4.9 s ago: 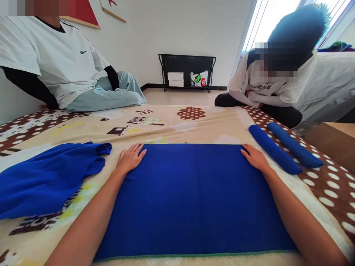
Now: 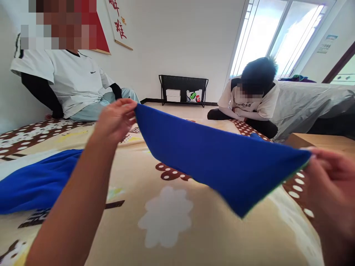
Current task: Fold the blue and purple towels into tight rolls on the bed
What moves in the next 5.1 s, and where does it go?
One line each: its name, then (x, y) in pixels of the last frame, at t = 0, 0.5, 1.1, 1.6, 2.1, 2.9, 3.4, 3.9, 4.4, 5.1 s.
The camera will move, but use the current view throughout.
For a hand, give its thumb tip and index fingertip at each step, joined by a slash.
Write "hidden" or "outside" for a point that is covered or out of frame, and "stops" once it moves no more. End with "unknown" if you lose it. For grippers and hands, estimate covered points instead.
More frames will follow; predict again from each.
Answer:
blue towel with green trim: (216, 155) (191, 174) (186, 157) (188, 177) (193, 199) (192, 200) (193, 201) (193, 202) (192, 201) (192, 199)
left hand: (138, 104)/(138, 103) (117, 115)/(108, 114) (129, 169)/(125, 162) (136, 208)/(129, 205) unknown
right hand: (304, 157)/(306, 151) (267, 118)/(258, 126) (247, 159)/(248, 153) (243, 198)/(244, 192) (269, 247)/(267, 235) (196, 172)/(196, 163) (206, 170)/(206, 160) (249, 245)/(238, 223) (264, 249)/(253, 234) (250, 224)/(251, 219)

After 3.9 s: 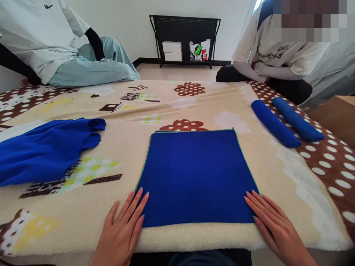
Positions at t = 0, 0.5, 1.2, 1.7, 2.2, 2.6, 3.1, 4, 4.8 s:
blue towel with green trim: (196, 174) (195, 176) (194, 170) (194, 169) (193, 169) (194, 170) (193, 168) (193, 163) (193, 163)
left hand: (141, 219)/(149, 196) (120, 230)/(135, 217) (130, 201)/(132, 198) (136, 205)/(140, 203) (181, 216)/(194, 207) (133, 220)/(142, 205) (123, 209)/(132, 203) (162, 204)/(167, 187) (134, 205)/(146, 193)
right hand: (257, 219)/(247, 200) (273, 224)/(264, 212) (260, 199)/(261, 194) (257, 205)/(252, 197) (208, 209)/(195, 202) (260, 216)/(249, 201) (269, 203)/(262, 195) (231, 201)/(229, 182) (259, 202)/(250, 189)

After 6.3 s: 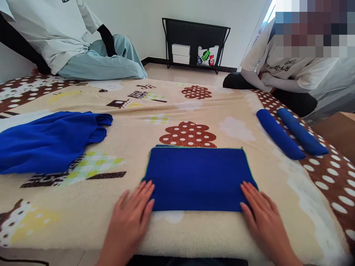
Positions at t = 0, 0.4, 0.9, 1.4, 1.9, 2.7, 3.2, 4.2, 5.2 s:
blue towel with green trim: (198, 178) (198, 177) (198, 179) (198, 173) (198, 167) (198, 168) (198, 166) (196, 172) (195, 170)
left hand: (155, 202)/(159, 185) (197, 205)/(204, 187) (134, 207)/(146, 195) (135, 198)/(145, 189) (171, 187)/(173, 169) (155, 173)/(157, 160) (149, 184)/(160, 174) (164, 181)/(163, 168) (142, 186)/(151, 175)
right hand: (239, 206)/(240, 186) (203, 204)/(201, 185) (263, 209)/(256, 195) (260, 197)/(255, 186) (223, 188)/(222, 169) (244, 172)/(240, 158) (248, 189)/(240, 179) (237, 178)/(236, 165) (246, 182)/(237, 173)

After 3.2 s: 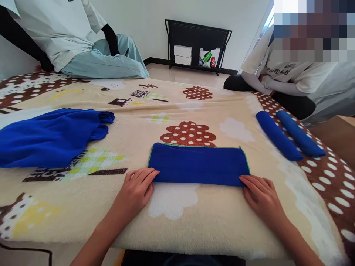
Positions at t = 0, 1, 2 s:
left hand: (150, 181)/(160, 172) (164, 178)/(164, 166) (143, 183)/(152, 173)
right hand: (247, 188)/(238, 179) (236, 178)/(235, 165) (244, 182)/(236, 172)

